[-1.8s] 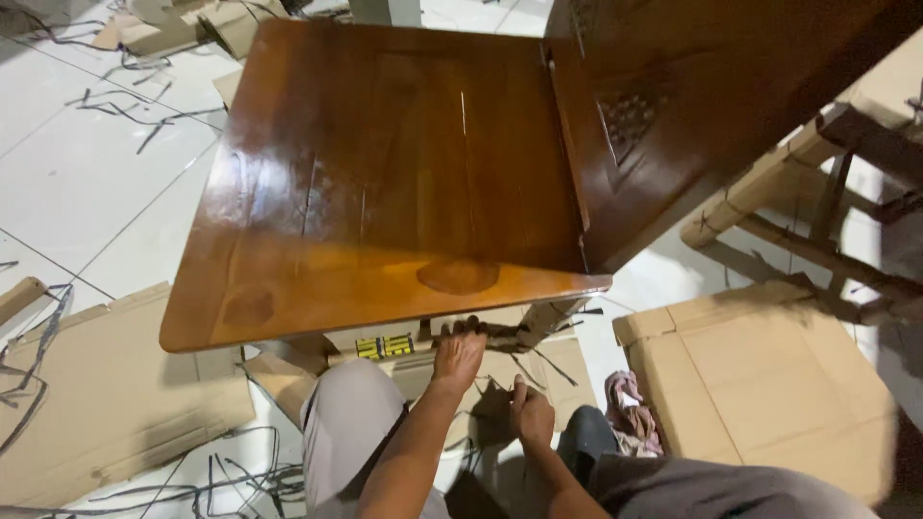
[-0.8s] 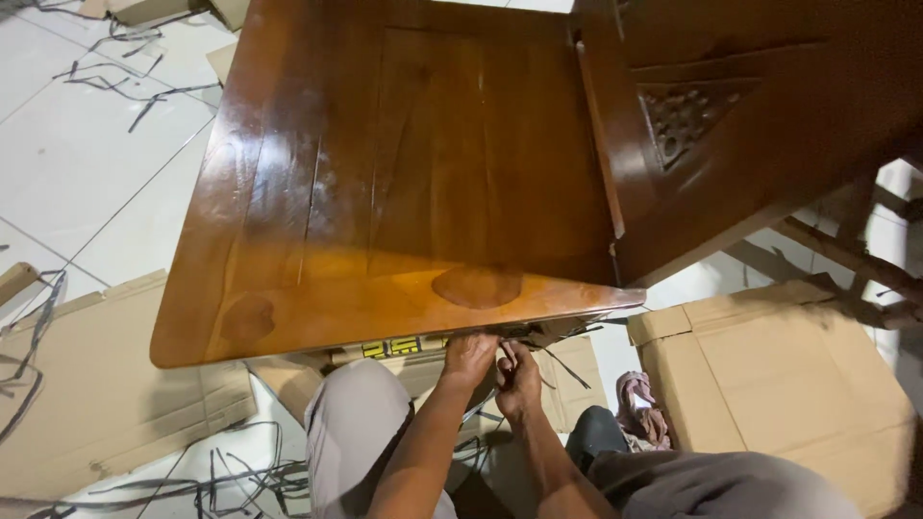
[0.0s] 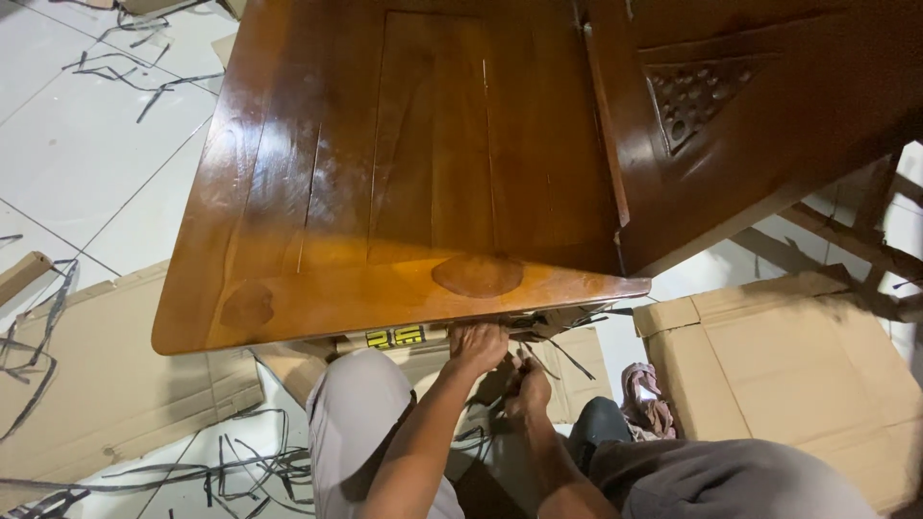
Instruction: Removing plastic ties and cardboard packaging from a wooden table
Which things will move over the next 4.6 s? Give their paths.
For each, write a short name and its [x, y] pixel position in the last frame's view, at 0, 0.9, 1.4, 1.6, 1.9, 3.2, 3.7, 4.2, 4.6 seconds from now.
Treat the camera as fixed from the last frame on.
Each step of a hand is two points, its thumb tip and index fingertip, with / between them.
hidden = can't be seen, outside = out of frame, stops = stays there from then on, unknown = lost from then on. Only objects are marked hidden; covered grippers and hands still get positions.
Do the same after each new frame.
long black plastic tie: [519, 358] [507, 361] [503, 358] [501, 361] [499, 357] [514, 337] [516, 328] stops
left hand: [504, 339]/[495, 338] [504, 340]/[497, 364] [498, 336]/[494, 351] [489, 334]/[479, 343] [494, 324]/[481, 330] [503, 326]/[497, 336] [499, 322]/[500, 314] [514, 318]/[511, 313] [512, 322]/[505, 318]
right hand: [529, 356]/[521, 353] [512, 342]/[509, 340] [508, 341]/[506, 343] [507, 343]/[505, 345] [507, 342]/[498, 348] [519, 333]/[520, 329] [521, 332]/[519, 337] [525, 329]/[523, 332] [523, 324]/[526, 326]

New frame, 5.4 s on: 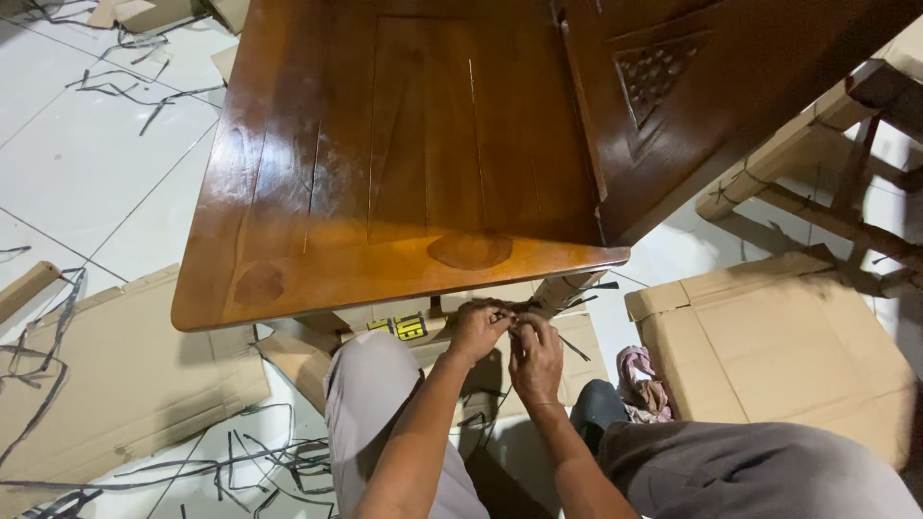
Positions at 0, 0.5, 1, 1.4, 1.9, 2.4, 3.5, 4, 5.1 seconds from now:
cardboard strip with yellow label: [434, 323] [434, 324] [432, 324] [429, 324] [428, 324] [435, 342] [435, 319] [438, 318] [432, 334]
long black plastic tie: [513, 319] [514, 321] [510, 320] [505, 324] [519, 344] [524, 356] [512, 346] [508, 350] [499, 338]
left hand: [510, 320]/[500, 331] [507, 327]/[505, 324] [501, 325]/[497, 322] [489, 313]/[492, 319] [467, 330]/[463, 308] [481, 358]/[492, 347] [470, 335]/[463, 299] [481, 328]/[465, 297] [483, 326]/[489, 324]
right hand: [512, 332]/[513, 333] [518, 324]/[517, 322] [511, 325]/[505, 326] [507, 328]/[507, 333] [509, 346]/[515, 355] [538, 334]/[520, 333] [507, 310]/[512, 328] [503, 307]/[499, 330] [495, 330]/[499, 325]

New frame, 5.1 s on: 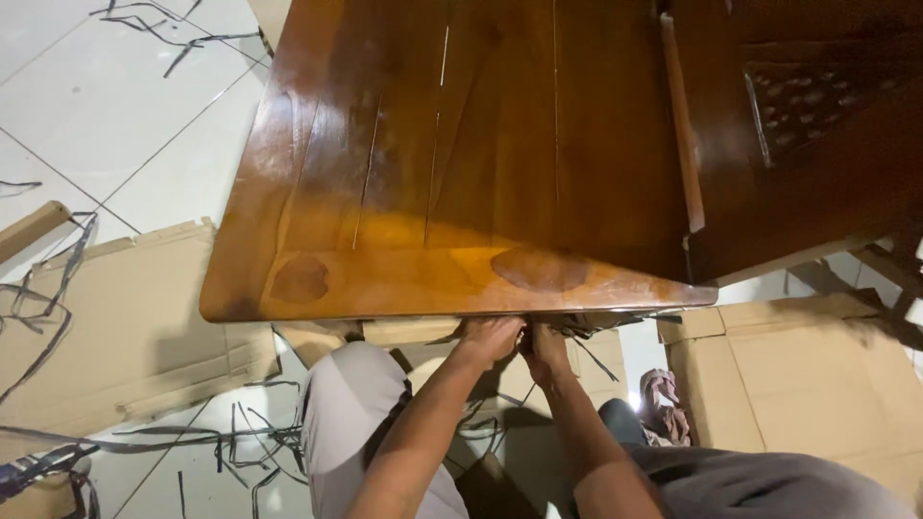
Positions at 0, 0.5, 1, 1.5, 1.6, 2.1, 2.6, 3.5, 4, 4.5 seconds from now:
long black plastic tie: [525, 343] [536, 348] [535, 362] [530, 336] [533, 336] [546, 358] [532, 332] [532, 334] [532, 322] [532, 319]
left hand: [510, 329]/[516, 327] [519, 326]/[514, 308] [516, 333]/[511, 329] [514, 339]/[510, 328] [515, 337]/[511, 329] [526, 326]/[512, 329] [522, 328]/[513, 330] [528, 314]/[518, 311] [522, 312]/[510, 316] [529, 314]/[521, 323]
right hand: [522, 334]/[526, 328] [540, 359]/[533, 391] [535, 360]/[530, 371] [539, 331]/[535, 336] [543, 334]/[535, 336] [555, 362]/[555, 362] [541, 322]/[541, 335] stops

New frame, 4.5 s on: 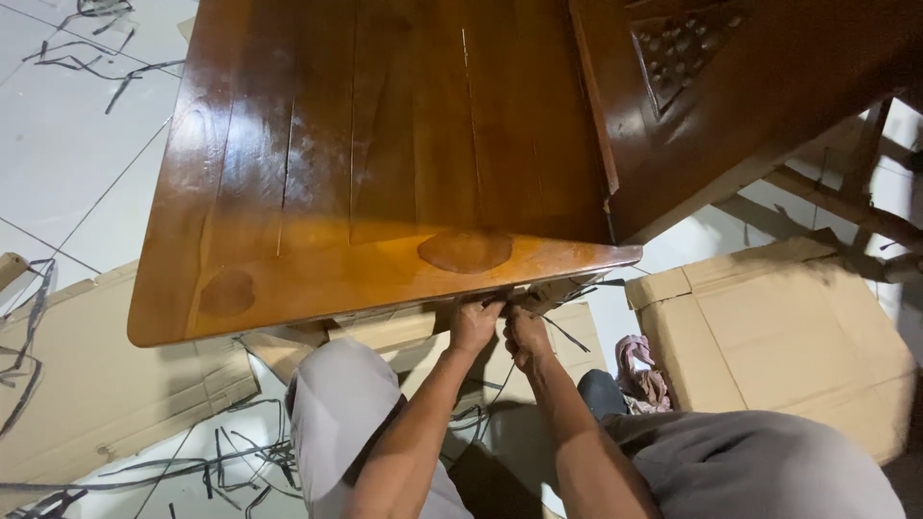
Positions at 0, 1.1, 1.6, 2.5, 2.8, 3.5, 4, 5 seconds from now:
left hand: [504, 305]/[498, 315] [508, 295]/[503, 301] [514, 303]/[509, 301] [511, 301]/[507, 299] [508, 302]/[510, 296] [507, 303]/[499, 302] [510, 292]/[498, 301] [485, 292]/[484, 302]
right hand: [510, 309]/[511, 321] [520, 305]/[519, 310] [513, 312]/[515, 307] [522, 306]/[527, 300] [521, 307]/[520, 304] [519, 304]/[515, 308] [517, 300]/[517, 305] [511, 331]/[501, 317]

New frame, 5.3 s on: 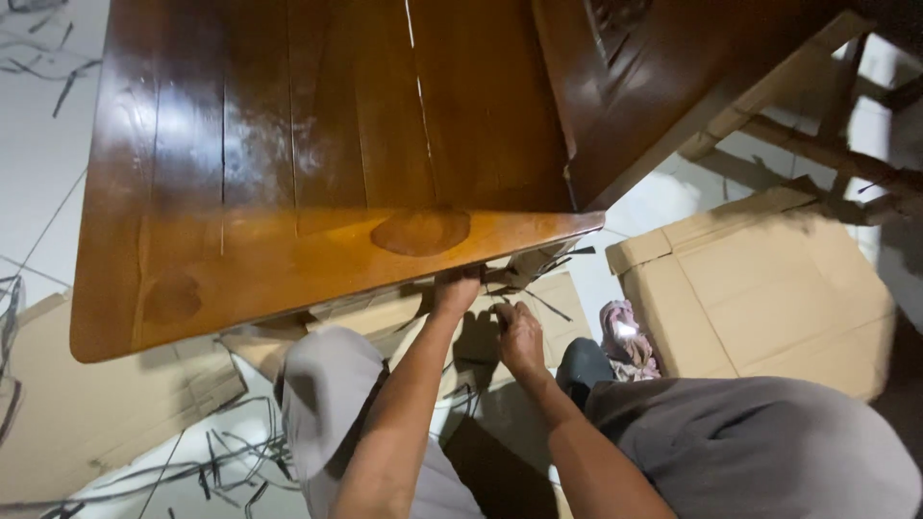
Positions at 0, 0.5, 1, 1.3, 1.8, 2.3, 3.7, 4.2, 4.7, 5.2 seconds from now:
long black plastic tie: [495, 308] [489, 305] [485, 304] [484, 305] [490, 301] [504, 298] [488, 295] [488, 289] stops
left hand: [472, 275]/[474, 276] [489, 276]/[479, 275] [477, 284]/[475, 291] [480, 281]/[476, 276] [481, 280]/[473, 283] [490, 281]/[472, 284] stops
right hand: [497, 325]/[491, 309] [494, 316]/[486, 306] [491, 317]/[484, 309] [491, 319]/[483, 310] [494, 319]/[487, 313] [507, 301]/[509, 298] [491, 308]/[487, 295] [489, 299]/[487, 299] [498, 287]/[499, 288] [492, 291]/[492, 287]

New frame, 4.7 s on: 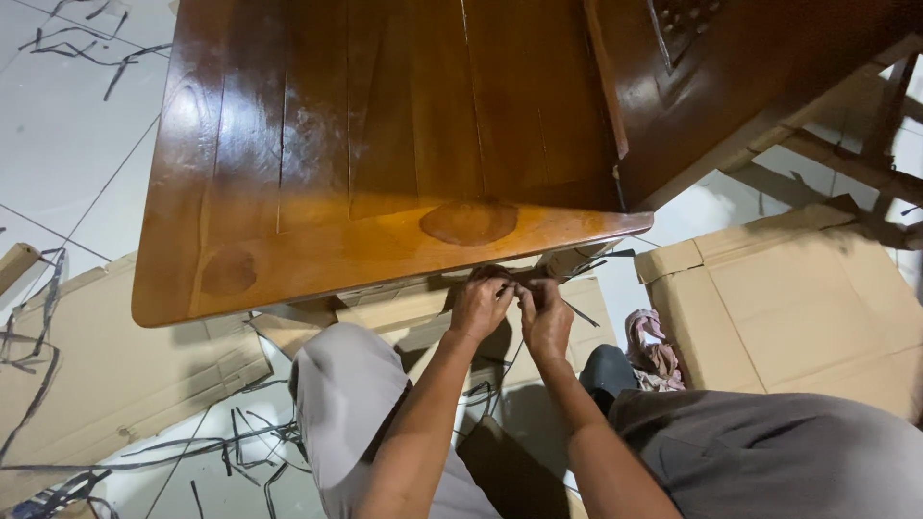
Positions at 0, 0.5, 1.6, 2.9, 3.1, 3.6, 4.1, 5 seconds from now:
long black plastic tie: [516, 290] [515, 289] [517, 289] [513, 299] [514, 300] [519, 299] [516, 304] [475, 352]
left hand: [510, 289]/[509, 287] [512, 289]/[505, 287] [512, 293]/[509, 287] [506, 294]/[504, 290] [505, 291]/[503, 288] [504, 287]/[499, 291] [501, 287]/[497, 282] [430, 316]/[437, 308]
right hand: [523, 291]/[525, 292] [517, 295]/[518, 291] [522, 296]/[523, 292] [514, 298]/[515, 298] [518, 305]/[517, 306] [521, 306]/[526, 303] [519, 307]/[521, 308] [488, 374]/[486, 365]

